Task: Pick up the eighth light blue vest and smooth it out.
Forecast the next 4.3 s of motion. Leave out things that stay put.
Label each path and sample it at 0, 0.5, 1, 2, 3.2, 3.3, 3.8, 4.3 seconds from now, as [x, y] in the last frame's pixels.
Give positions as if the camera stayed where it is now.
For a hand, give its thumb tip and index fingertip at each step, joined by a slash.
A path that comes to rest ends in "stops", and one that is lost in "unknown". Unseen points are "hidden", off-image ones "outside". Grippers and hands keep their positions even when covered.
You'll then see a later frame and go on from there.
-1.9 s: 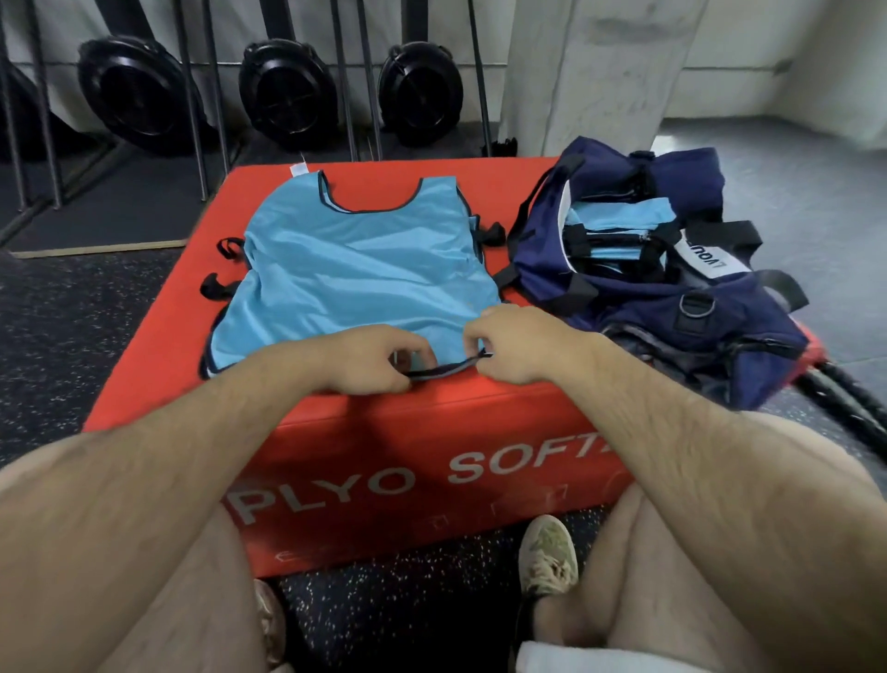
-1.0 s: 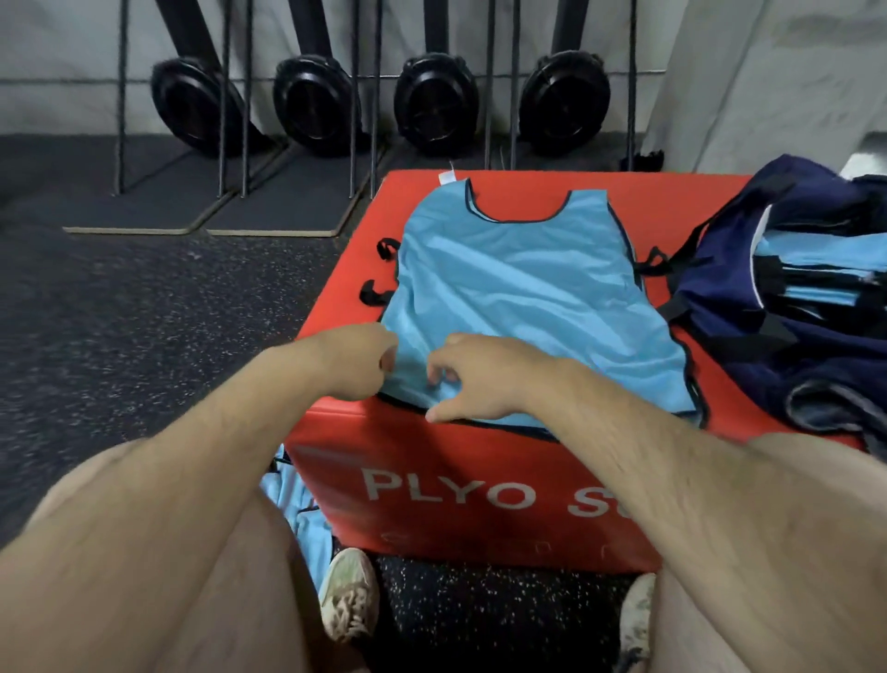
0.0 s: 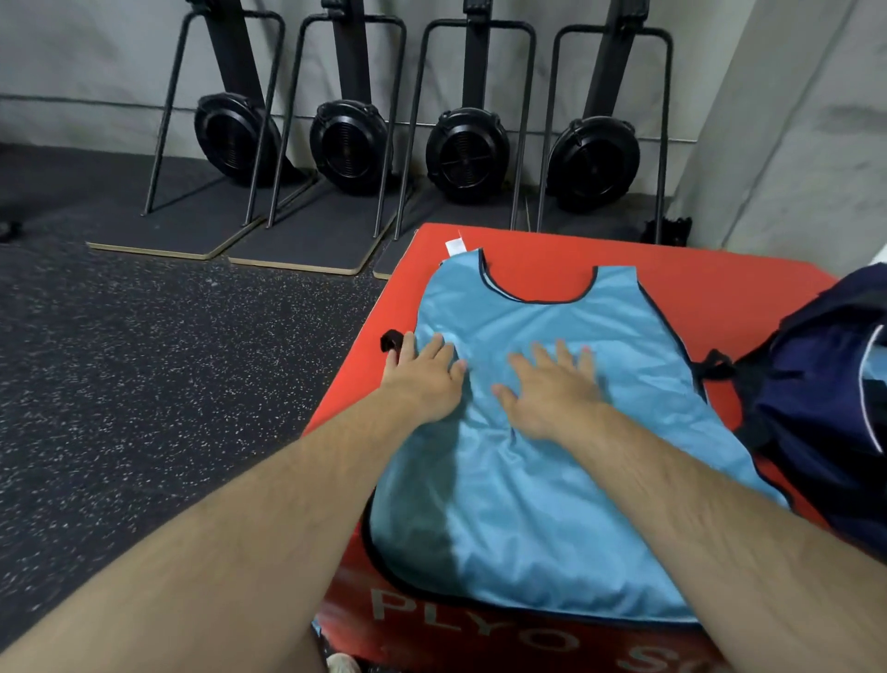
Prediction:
light blue vest with black trim: [547, 423] [549, 413] [549, 413] [549, 413] [549, 413] [549, 413] [549, 413] [575, 428]
left hand: [459, 361]/[450, 345] [507, 354]/[499, 330] [576, 374]/[560, 345] [669, 420]/[653, 380] [596, 477]/[578, 423] [598, 489]/[587, 432] [499, 494]/[479, 437] [564, 598]/[559, 555]
right hand: [495, 383]/[515, 353] [516, 354]/[529, 332] [596, 365]/[607, 343] [719, 402]/[734, 405] [666, 484]/[664, 431] [626, 498]/[616, 439] [700, 525]/[701, 472] [660, 604]/[636, 561]

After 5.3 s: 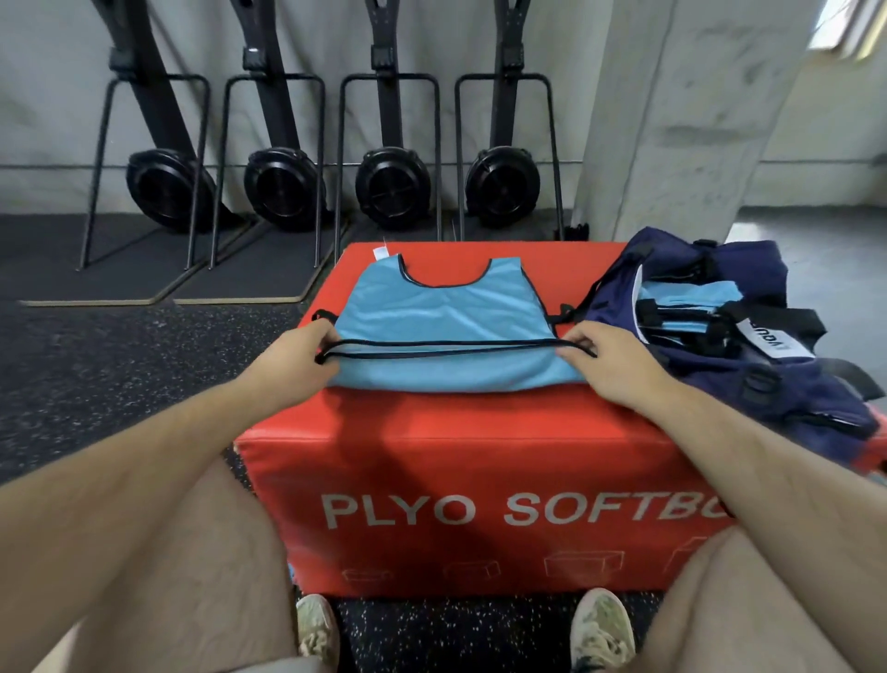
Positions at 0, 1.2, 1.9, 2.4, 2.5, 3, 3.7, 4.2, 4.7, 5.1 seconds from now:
light blue vest with black trim: [446, 330] [442, 389] [457, 387] [456, 390] [457, 390] [454, 390] [451, 380] [440, 342] [427, 280] [433, 241]
left hand: [329, 363]/[335, 354] [326, 299]/[317, 320] [356, 304]/[357, 311] [365, 286]/[362, 294] [361, 281]/[359, 285] [372, 318]/[371, 314] [371, 301]/[367, 297] [340, 258]/[339, 262] [286, 164]/[286, 173] [237, 96]/[241, 104]
right hand: [559, 350]/[564, 352] [550, 310]/[554, 318] [524, 305]/[530, 311] [520, 307]/[525, 310] [520, 307]/[525, 310] [525, 313]/[522, 311] [529, 309]/[520, 306] [530, 271]/[525, 269] [569, 194]/[566, 184] [622, 117]/[619, 105]

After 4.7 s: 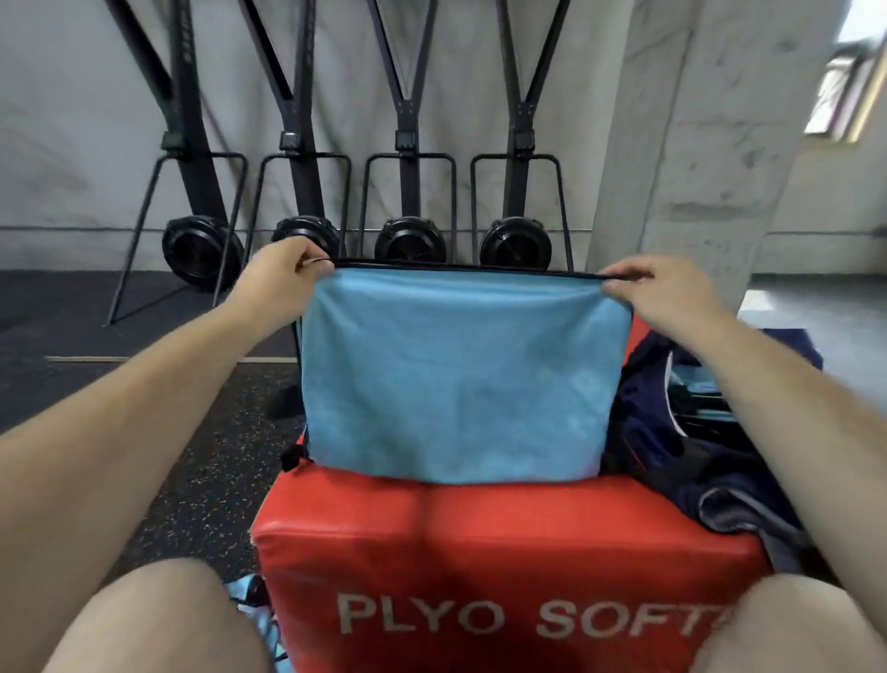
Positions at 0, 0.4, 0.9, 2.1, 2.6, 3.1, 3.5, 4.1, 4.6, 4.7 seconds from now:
light blue vest with black trim: [460, 372] [474, 344] [467, 372] [467, 428] stops
left hand: [329, 261]/[328, 268] [294, 209]/[296, 215] [322, 254]/[326, 261] [380, 482]/[390, 472] [360, 470]/[352, 483] [346, 416]/[350, 408] [347, 397]/[359, 383] [386, 394]/[379, 379] [361, 401]/[336, 388] [365, 403]/[340, 400]
right hand: [601, 290]/[597, 280] [659, 231]/[656, 221] [614, 266]/[596, 259] [564, 483]/[566, 467] [381, 504]/[384, 492] [343, 484]/[346, 449] [351, 447]/[359, 434] [349, 462]/[369, 430] [339, 489]/[352, 475] [355, 484]/[357, 475]

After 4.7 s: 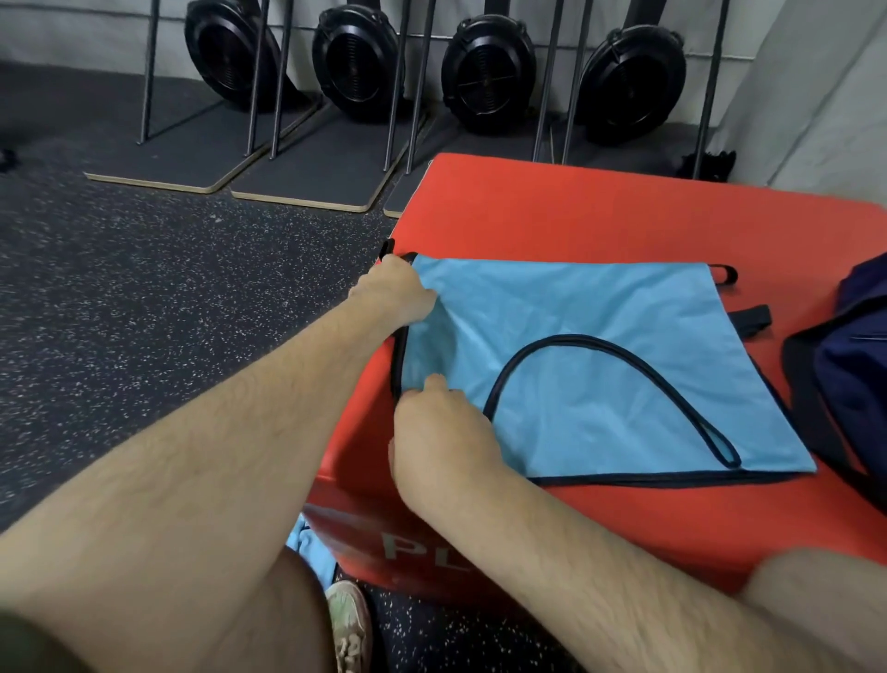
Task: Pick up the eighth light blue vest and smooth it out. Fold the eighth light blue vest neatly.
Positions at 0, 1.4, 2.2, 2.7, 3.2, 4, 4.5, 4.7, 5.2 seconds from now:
light blue vest with black trim: [589, 369] [533, 375] [629, 416] [644, 417] [589, 407] [611, 381] stops
left hand: [430, 293]/[396, 283] [453, 234]/[463, 234] [662, 316]/[651, 306] [691, 291]/[694, 280] [564, 318]/[562, 289] [570, 323]/[563, 287] [586, 332]/[582, 299] [600, 344]/[593, 303] [597, 408]/[583, 357]
right hand: [416, 425]/[417, 407] [395, 418]/[389, 367] [671, 476]/[661, 423] [657, 475]/[670, 443] [607, 388]/[611, 362] [589, 324]/[597, 294] [609, 349]/[603, 319] [618, 352]/[612, 315] [609, 412]/[610, 359]

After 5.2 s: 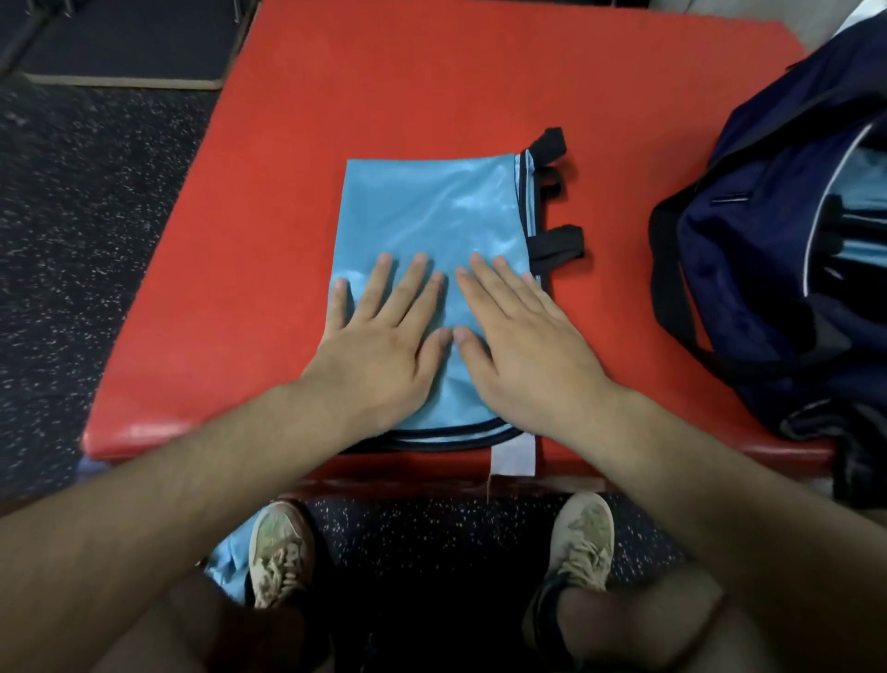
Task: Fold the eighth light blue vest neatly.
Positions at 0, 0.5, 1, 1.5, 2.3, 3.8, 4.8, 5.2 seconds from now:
light blue vest with black trim: [437, 291] [437, 291] [437, 291] [440, 328] [434, 275] [438, 249] [437, 251] [445, 298]
left hand: [444, 326]/[436, 265] [456, 353]/[438, 284] [461, 409]/[457, 323] [433, 446]/[437, 429] [359, 240]/[341, 256] [420, 218]/[420, 175] [420, 228]/[406, 186] [408, 265]/[374, 262]
right hand: [461, 326]/[465, 264] [466, 354]/[465, 300] [469, 455]/[485, 408] [506, 466]/[496, 439] [509, 263]/[526, 260] [454, 219]/[468, 177] [439, 252]/[464, 237] [450, 297]/[429, 258]

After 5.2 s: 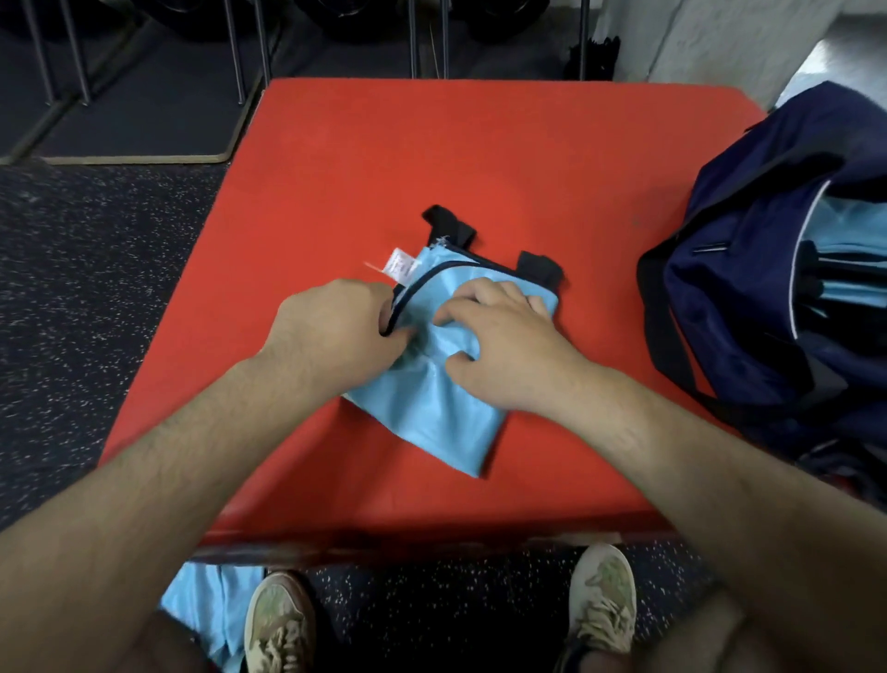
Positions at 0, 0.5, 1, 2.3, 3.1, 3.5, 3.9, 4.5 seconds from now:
light blue vest with black trim: [446, 354] [465, 411] [468, 392] [465, 335] [450, 345] [453, 345] [456, 350] [457, 355]
left hand: [408, 324]/[376, 323] [489, 494]/[450, 417] [457, 448]/[449, 436] [499, 391]/[450, 277] [487, 408]/[441, 272] [466, 394]/[437, 273] [438, 368]/[427, 344] [436, 397]/[422, 329]
right hand: [451, 353]/[429, 316] [486, 421]/[464, 393] [514, 535]/[510, 442] [503, 292]/[512, 287] [461, 329]/[460, 268] [457, 399]/[454, 287] [448, 382]/[468, 347] [488, 382]/[499, 342]

